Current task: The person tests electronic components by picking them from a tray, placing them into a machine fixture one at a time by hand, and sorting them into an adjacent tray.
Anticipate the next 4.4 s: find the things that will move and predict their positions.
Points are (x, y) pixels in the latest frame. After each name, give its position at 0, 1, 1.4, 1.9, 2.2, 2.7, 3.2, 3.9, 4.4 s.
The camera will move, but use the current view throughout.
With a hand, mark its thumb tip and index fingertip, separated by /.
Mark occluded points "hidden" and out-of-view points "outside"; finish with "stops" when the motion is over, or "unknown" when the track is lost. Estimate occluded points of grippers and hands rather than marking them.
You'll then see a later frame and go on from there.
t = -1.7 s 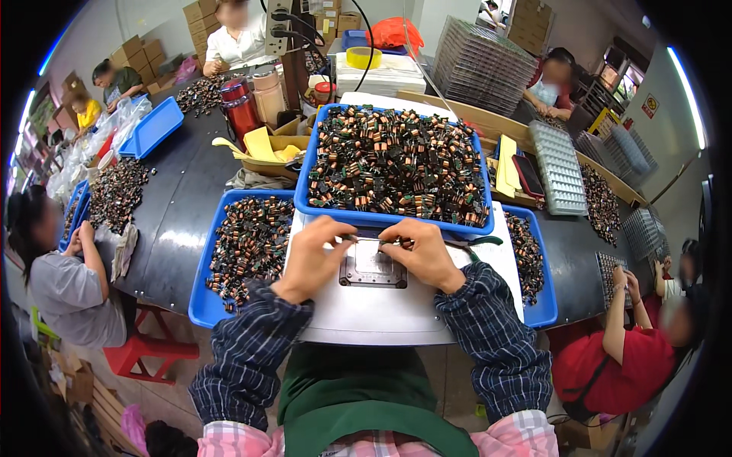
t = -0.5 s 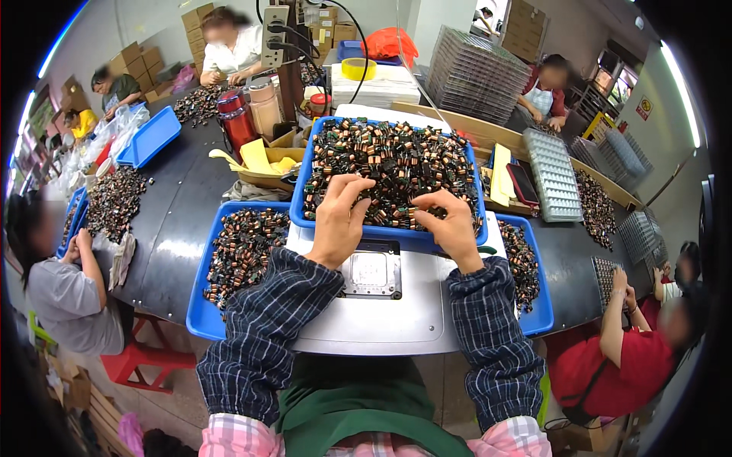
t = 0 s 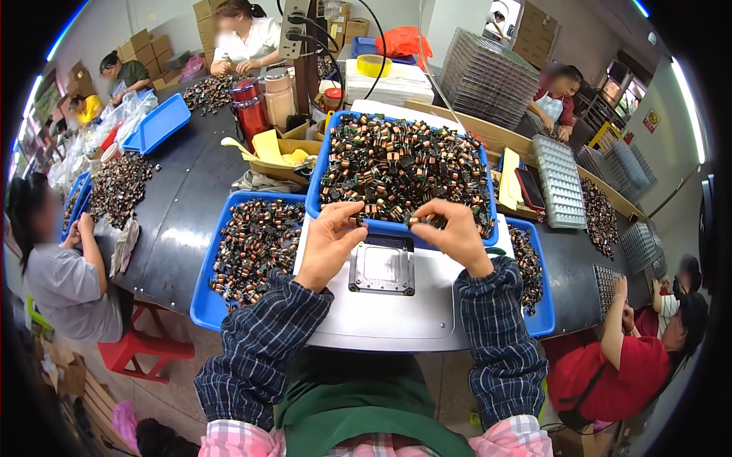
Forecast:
small copper coil component: (413, 221) (371, 264) (507, 203) hidden hidden hidden hidden hidden hidden
small copper coil component: (359, 222) (363, 241) hidden hidden hidden (318, 235) hidden hidden hidden
small copper coil component: hidden hidden hidden hidden hidden hidden (441, 216) (413, 238) (381, 265)
left hand: (365, 228)/(364, 205) (359, 246)/(362, 233) (381, 263)/(385, 258) (384, 263)/(389, 259) (379, 265)/(384, 260) (313, 240)/(318, 228) (324, 216)/(322, 201) (340, 218)/(340, 204) (359, 217)/(356, 197)
right hand: (416, 227)/(416, 218) (373, 266)/(377, 262) (506, 205)/(509, 199) (517, 229)/(525, 221) (473, 204)/(479, 189) (429, 227)/(430, 217) (439, 223)/(444, 218) (426, 235)/(414, 229) (388, 265)/(382, 257)

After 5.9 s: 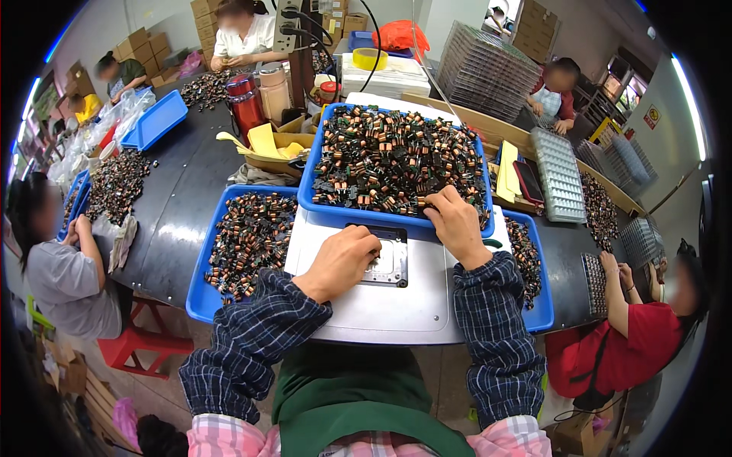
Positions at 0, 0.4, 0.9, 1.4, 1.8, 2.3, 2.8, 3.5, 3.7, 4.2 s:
small copper coil component: (375, 259) (379, 259) (274, 230) hidden hidden hidden hidden hidden hidden hidden
small copper coil component: hidden (422, 202) (423, 205) (371, 257) (391, 233) hidden hidden hidden hidden hidden
small copper coil component: hidden hidden hidden hidden hidden (354, 215) (339, 219) (318, 225) (313, 226) hidden
small copper coil component: hidden hidden hidden hidden hidden hidden (399, 214) (383, 240) (377, 252) (375, 250)
left hand: (372, 253)/(376, 248) (374, 256)/(381, 251) (277, 235)/(280, 223) (330, 214)/(324, 193) (332, 215)/(335, 199) (346, 221)/(355, 208) (369, 262)/(380, 252) (362, 256)/(374, 249) (307, 232)/(314, 218) (330, 201)/(331, 186)
right hand: (428, 211)/(430, 203) (436, 214)/(429, 201) (426, 206)/(426, 202) (377, 252)/(375, 250) (400, 217)/(391, 224) (386, 206)/(390, 192) (404, 215)/(400, 206) (389, 245)/(387, 233) (381, 257)/(377, 245) (384, 248)/(380, 241)

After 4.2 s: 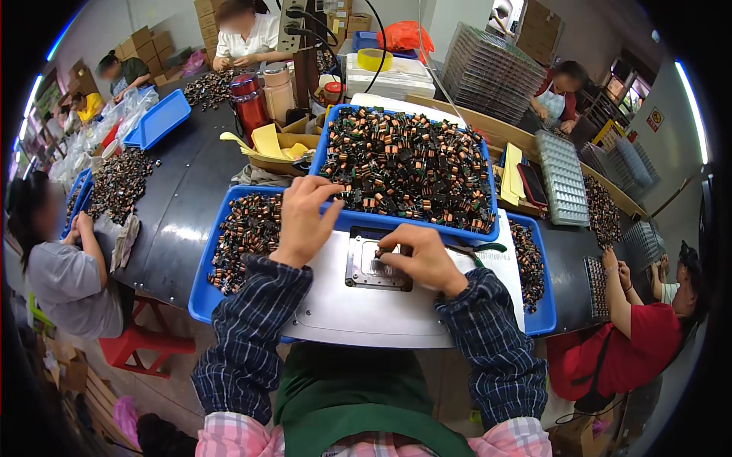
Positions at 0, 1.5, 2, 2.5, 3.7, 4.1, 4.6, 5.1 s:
small copper coil component: (341, 193) hidden (325, 232) hidden hidden hidden hidden hidden
small copper coil component: hidden (402, 229) (378, 256) (379, 254) hidden hidden hidden hidden
small copper coil component: hidden hidden hidden hidden (367, 244) (383, 261) (309, 229) hidden
small copper coil component: hidden hidden hidden hidden (403, 212) (405, 230) (381, 255) (377, 257)
handful of copper coil components: hidden (435, 248) (399, 257) (402, 253) (433, 236) (432, 251) (399, 256) (393, 259)
left hand: (334, 203)/(335, 188) (378, 262)/(384, 255) (322, 236)/(324, 228) (316, 196)/(314, 182) (369, 250)/(373, 238) (380, 261)/(385, 254) (308, 234)/(308, 222) (296, 208)/(295, 197)
right hand: (388, 251)/(384, 244) (409, 227)/(405, 219) (387, 257)/(379, 248) (387, 254)/(380, 245) (406, 213)/(404, 202) (408, 233)/(405, 225) (386, 258)/(383, 248) (381, 259)/(379, 250)

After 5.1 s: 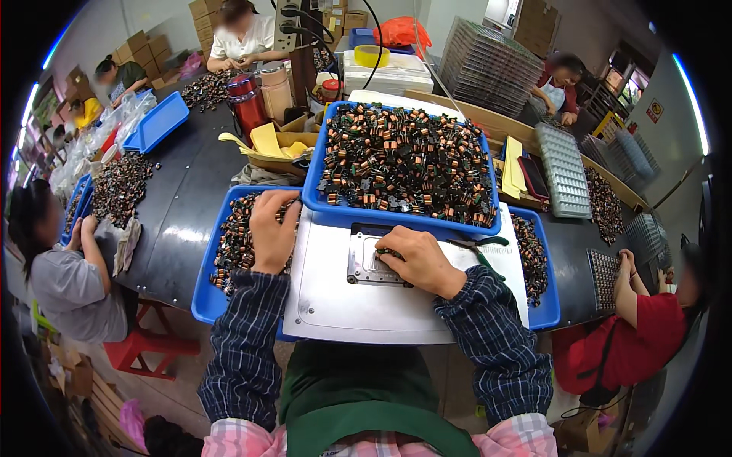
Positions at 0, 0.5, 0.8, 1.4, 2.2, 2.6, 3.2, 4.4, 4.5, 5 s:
handful of copper coil components: (395, 255) (455, 223) (426, 224) (414, 236) (398, 249) (396, 252) hidden hidden hidden hidden
small copper coil component: hidden hidden (408, 196) (384, 194) (379, 253) (380, 254) hidden hidden hidden hidden
small copper coil component: hidden hidden hidden hidden (354, 199) (365, 218) (387, 258) hidden hidden hidden
left hand: (296, 206)/(296, 195) (357, 199)/(352, 189) (360, 207)/(356, 198) (366, 211)/(363, 198) (357, 206)/(359, 191) (362, 226)/(367, 210) (381, 259)/(388, 252) (324, 192)/(314, 174) (329, 191)/(321, 176) (342, 208)/(344, 193)
right hand: (383, 256)/(381, 247) (452, 191)/(434, 183) (402, 203)/(405, 190) (379, 200)/(385, 186) (387, 254)/(385, 242) (387, 256)/(383, 244) (523, 212)/(529, 205) (462, 202)/(463, 187) (459, 202)/(461, 188) (445, 211)/(443, 194)

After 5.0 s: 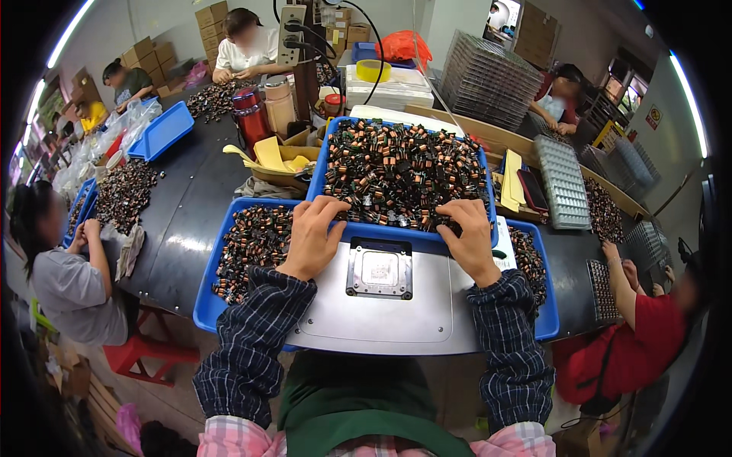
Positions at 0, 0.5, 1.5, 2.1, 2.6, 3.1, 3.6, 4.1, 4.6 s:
small copper coil component: (341, 215) (363, 237) (362, 256) hidden hidden hidden hidden hidden hidden
small copper coil component: hidden (433, 219) (390, 256) (377, 269) hidden hidden hidden hidden hidden
small copper coil component: hidden hidden hidden hidden (417, 262) (404, 261) (416, 241) (429, 219) hidden
small copper coil component: hidden hidden hidden hidden hidden (350, 218) (361, 239) (372, 259) (341, 253)
left hand: (343, 223)/(345, 208) (365, 247)/(370, 227) (357, 261)/(366, 248) (296, 230)/(296, 215) (330, 206)/(327, 199) (344, 218)/(347, 206) (362, 249)/(367, 228) (367, 264)/(374, 251) (377, 274)/(389, 267)
right hand: (443, 226)/(441, 209) (435, 226)/(434, 212) (396, 263)/(390, 249) (383, 271)/(379, 264) (421, 247)/(420, 236) (401, 262)/(398, 252) (384, 270)/(375, 264) (427, 217)/(419, 211) (419, 211)/(425, 202)

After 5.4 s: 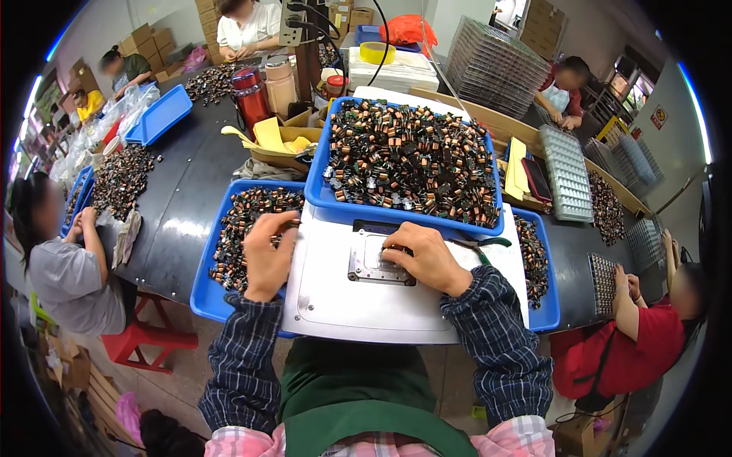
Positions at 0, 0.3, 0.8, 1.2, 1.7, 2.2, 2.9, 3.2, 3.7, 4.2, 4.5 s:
handful of copper coil components: (404, 251) (423, 239) (458, 216) (433, 231) (404, 246) hidden hidden hidden hidden hidden hidden
small copper coil component: hidden hidden hidden (429, 204) (385, 248) (382, 251) hidden hidden hidden hidden hidden
small copper coil component: hidden hidden hidden hidden (356, 180) (357, 193) (369, 214) (372, 226) (387, 251) (376, 242) hidden
left hand: (295, 233)/(297, 214) (302, 209)/(304, 194) (367, 184)/(371, 170) (365, 192)/(367, 179) (349, 187)/(356, 170) (350, 191)/(358, 182) (364, 214)/(367, 206) (369, 228)/(370, 217) (385, 253)/(388, 248) (369, 247)/(374, 238) (293, 221)/(293, 203)
right hand: (387, 254)/(388, 245) (379, 253)/(381, 247) (455, 184)/(442, 192) (429, 206)/(432, 198) (387, 250)/(394, 244) (383, 254)/(389, 249) (377, 253)/(385, 248) (379, 253)/(385, 248) (527, 201)/(528, 204) (492, 191)/(499, 178) (442, 170)/(453, 136)

